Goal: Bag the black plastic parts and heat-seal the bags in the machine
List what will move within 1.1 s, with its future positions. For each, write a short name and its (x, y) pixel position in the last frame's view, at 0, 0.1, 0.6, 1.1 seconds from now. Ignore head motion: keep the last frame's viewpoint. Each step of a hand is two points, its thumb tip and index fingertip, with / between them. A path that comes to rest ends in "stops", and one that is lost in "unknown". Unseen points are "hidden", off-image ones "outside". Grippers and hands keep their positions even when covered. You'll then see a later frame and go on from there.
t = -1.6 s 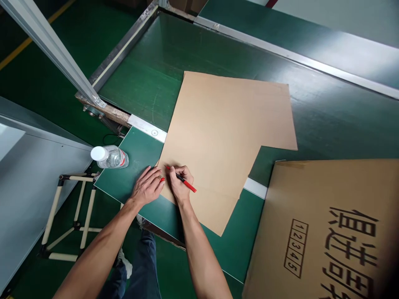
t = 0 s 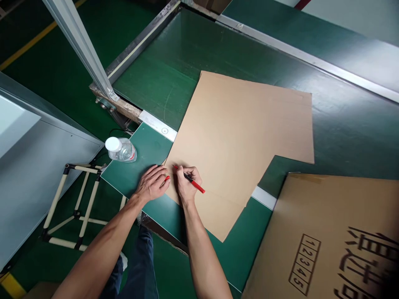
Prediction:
red and black marker pen: (193, 182) (194, 181) (159, 207) (139, 227)
small red marker cap: (167, 178) (165, 177) (126, 222) (117, 245)
left hand: (168, 177)/(168, 178) (166, 176)/(166, 177) (123, 226)/(128, 223) (111, 253)/(118, 249)
right hand: (179, 164)/(181, 173) (180, 163)/(182, 171) (135, 205)/(148, 213) (95, 243)/(126, 242)

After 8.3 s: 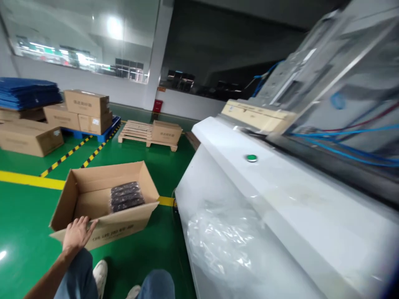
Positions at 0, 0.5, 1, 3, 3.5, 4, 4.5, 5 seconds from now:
black plastic part in clear bag: hidden hidden hidden (125, 216) (126, 197) (139, 256) outside outside

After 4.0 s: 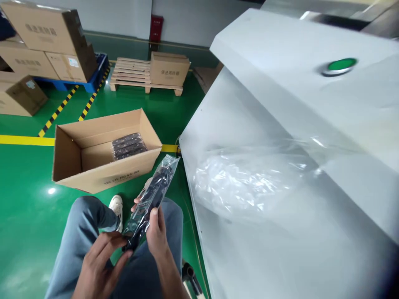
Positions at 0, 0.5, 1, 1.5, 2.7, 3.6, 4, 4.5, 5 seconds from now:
black plastic part in clear bag: (150, 203) (137, 239) (141, 258) (144, 258) (133, 259) (89, 234) (84, 230) (78, 224) (87, 229)
left hand: (125, 251)/(124, 241) (131, 263)/(129, 252) (123, 287)/(122, 269) outside/(127, 265) (122, 284)/(114, 272) (82, 229)/(98, 225) unknown

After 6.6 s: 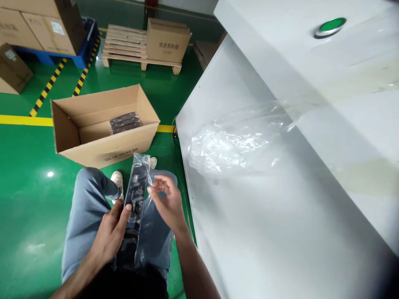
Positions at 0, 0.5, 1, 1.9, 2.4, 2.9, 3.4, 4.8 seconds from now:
black plastic part in clear bag: (135, 212) (133, 225) (129, 226) (114, 195) (107, 184) (110, 191) (116, 193) (126, 216)
right hand: (149, 185)/(154, 178) (162, 177)/(163, 183) (165, 171)/(163, 177) (125, 225)/(125, 206) (128, 223)/(124, 222) (141, 213)/(136, 212) (141, 196)/(147, 171) (148, 194)/(158, 161)

